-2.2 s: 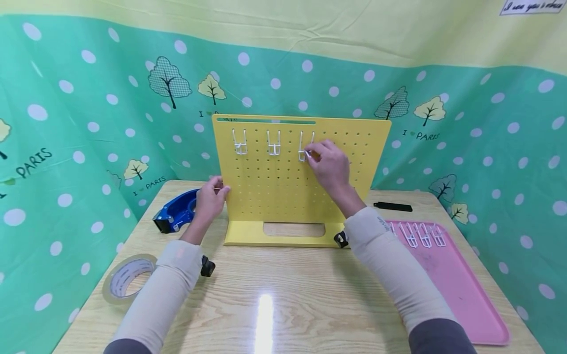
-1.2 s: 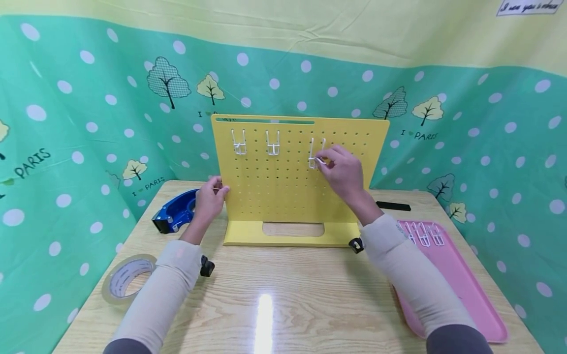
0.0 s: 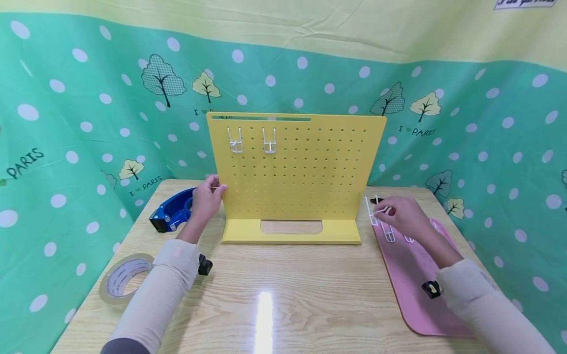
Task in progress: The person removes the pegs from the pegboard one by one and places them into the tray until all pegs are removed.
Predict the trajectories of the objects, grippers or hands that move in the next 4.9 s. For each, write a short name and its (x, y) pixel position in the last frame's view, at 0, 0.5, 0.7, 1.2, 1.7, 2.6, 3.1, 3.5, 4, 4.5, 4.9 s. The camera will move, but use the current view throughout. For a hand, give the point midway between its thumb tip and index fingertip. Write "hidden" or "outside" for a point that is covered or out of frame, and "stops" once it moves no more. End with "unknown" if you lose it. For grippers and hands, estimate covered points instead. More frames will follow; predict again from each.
white wire peg hook: (373, 213) (389, 235) (392, 246) (397, 258) stops
right hand: (374, 216) (390, 238) (392, 248) (397, 261) (397, 264) (399, 232) (378, 211) (348, 191) (314, 169) (282, 151) (267, 143)

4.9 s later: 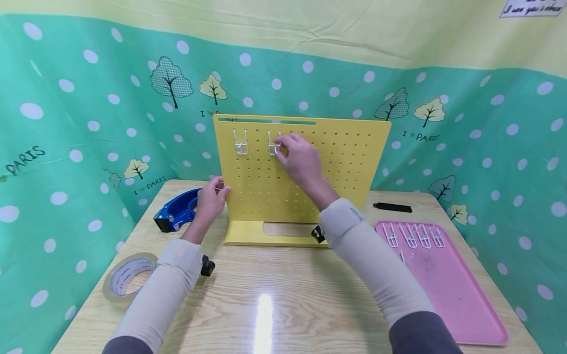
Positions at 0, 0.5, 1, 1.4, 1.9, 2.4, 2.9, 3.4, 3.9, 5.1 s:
white wire peg hook: (274, 146) (274, 145) (274, 145) (274, 145) (292, 158) (324, 175) (352, 193) (380, 210) (407, 226) (419, 262)
right hand: (272, 145) (270, 144) (270, 145) (271, 145) (289, 158) (323, 177) (352, 196) (381, 211) (407, 229) (418, 266)

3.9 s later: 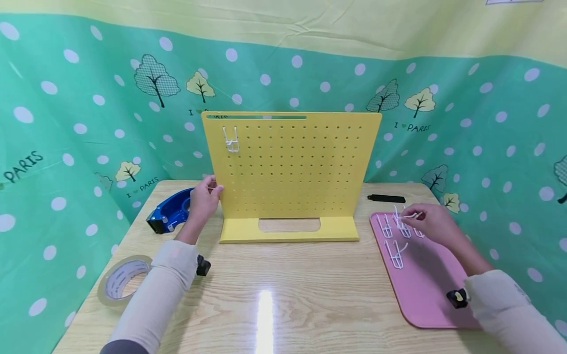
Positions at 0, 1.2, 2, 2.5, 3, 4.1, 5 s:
white wire peg hook: (400, 218) (413, 253) stops
right hand: (401, 221) (413, 256) (415, 224) (381, 195) (339, 180) (245, 146) (225, 140)

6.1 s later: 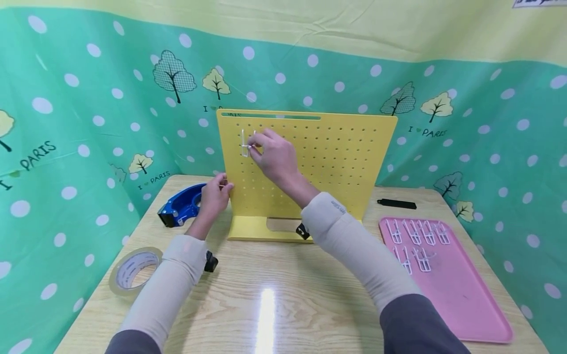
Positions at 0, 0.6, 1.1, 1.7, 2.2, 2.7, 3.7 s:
white wire peg hook: (247, 146) (272, 158) (298, 171) (332, 185) (364, 202) (401, 216) (446, 255)
right hand: (244, 144) (271, 159) (297, 172) (332, 186) (366, 203) (404, 217) (447, 257)

